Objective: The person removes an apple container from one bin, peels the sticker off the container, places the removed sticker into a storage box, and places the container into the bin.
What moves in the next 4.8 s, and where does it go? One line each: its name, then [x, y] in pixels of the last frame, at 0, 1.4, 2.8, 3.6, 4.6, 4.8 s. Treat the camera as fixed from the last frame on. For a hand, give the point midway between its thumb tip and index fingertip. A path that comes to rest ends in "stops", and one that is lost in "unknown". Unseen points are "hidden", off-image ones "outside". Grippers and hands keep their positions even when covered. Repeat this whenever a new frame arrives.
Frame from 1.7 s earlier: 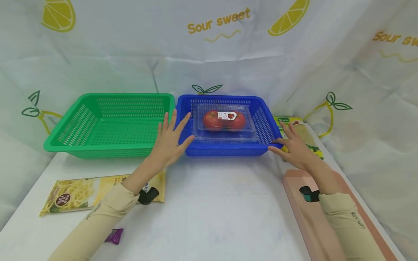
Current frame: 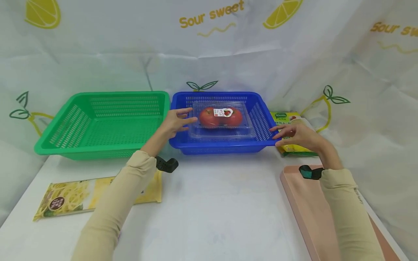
clear plastic container with two apples: [221, 119] [221, 119] [220, 111] [218, 112] [227, 126] [230, 131]
white sticker with apple picture: [223, 112] [223, 112] [223, 103] [220, 102] [229, 115] [233, 120]
left hand: [199, 114] [207, 117] [205, 115] [197, 116] [201, 135] [203, 141]

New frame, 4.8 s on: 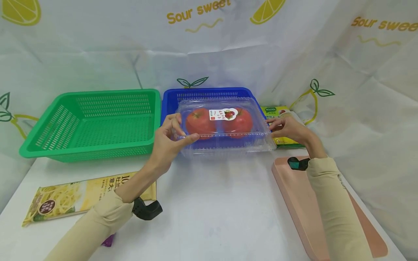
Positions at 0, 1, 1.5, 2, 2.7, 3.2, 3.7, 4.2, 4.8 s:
clear plastic container with two apples: [221, 125] [238, 165] [232, 175] [222, 180] stops
white sticker with apple picture: [223, 115] [241, 153] [236, 166] [226, 171] stops
left hand: [195, 136] [210, 182] [210, 197] [204, 203] [193, 201] [194, 203] [194, 203] [184, 194] [122, 149]
right hand: [274, 135] [272, 134] [270, 135] [270, 135] [270, 134] [270, 134] [270, 135] [272, 132] [284, 129]

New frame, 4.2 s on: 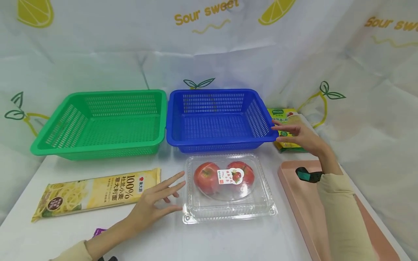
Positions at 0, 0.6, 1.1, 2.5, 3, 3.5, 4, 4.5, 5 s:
left hand: [188, 196] [128, 149] [88, 137] [41, 140] [48, 140] [49, 141] [50, 140] [46, 143] [46, 143]
right hand: [279, 135] [292, 132] [290, 142] [270, 168] [250, 170] [244, 175] stops

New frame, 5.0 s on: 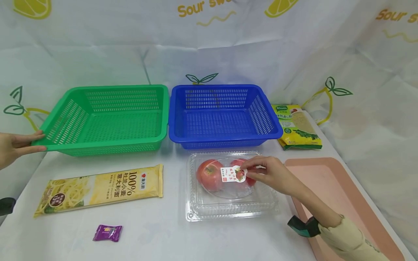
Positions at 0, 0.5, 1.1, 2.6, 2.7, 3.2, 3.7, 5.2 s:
white sticker with apple picture: [234, 174] [234, 173] [234, 173] [259, 172] [262, 173] [278, 173] [288, 174] [307, 177]
right hand: [250, 173] [247, 173] [250, 170] [276, 171] [279, 171] [293, 172] [304, 174] [321, 176]

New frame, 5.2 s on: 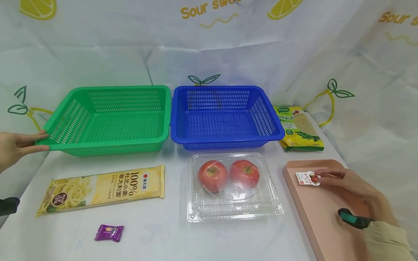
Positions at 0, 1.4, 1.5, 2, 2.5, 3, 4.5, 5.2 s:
right hand: [322, 177] [322, 178] [324, 178] [321, 169] [293, 178] [277, 190] [276, 215] [274, 212]

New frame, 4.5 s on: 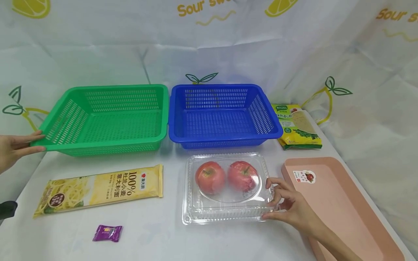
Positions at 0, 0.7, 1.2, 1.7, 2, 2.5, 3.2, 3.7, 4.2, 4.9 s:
clear plastic container with two apples: [228, 185] [223, 185] [221, 172] [222, 155] [220, 142] [214, 130] [205, 117] [201, 104] [197, 101] [179, 101]
right hand: [274, 213] [273, 211] [274, 198] [277, 182] [275, 169] [266, 153] [253, 133] [244, 120] [238, 114] [216, 113]

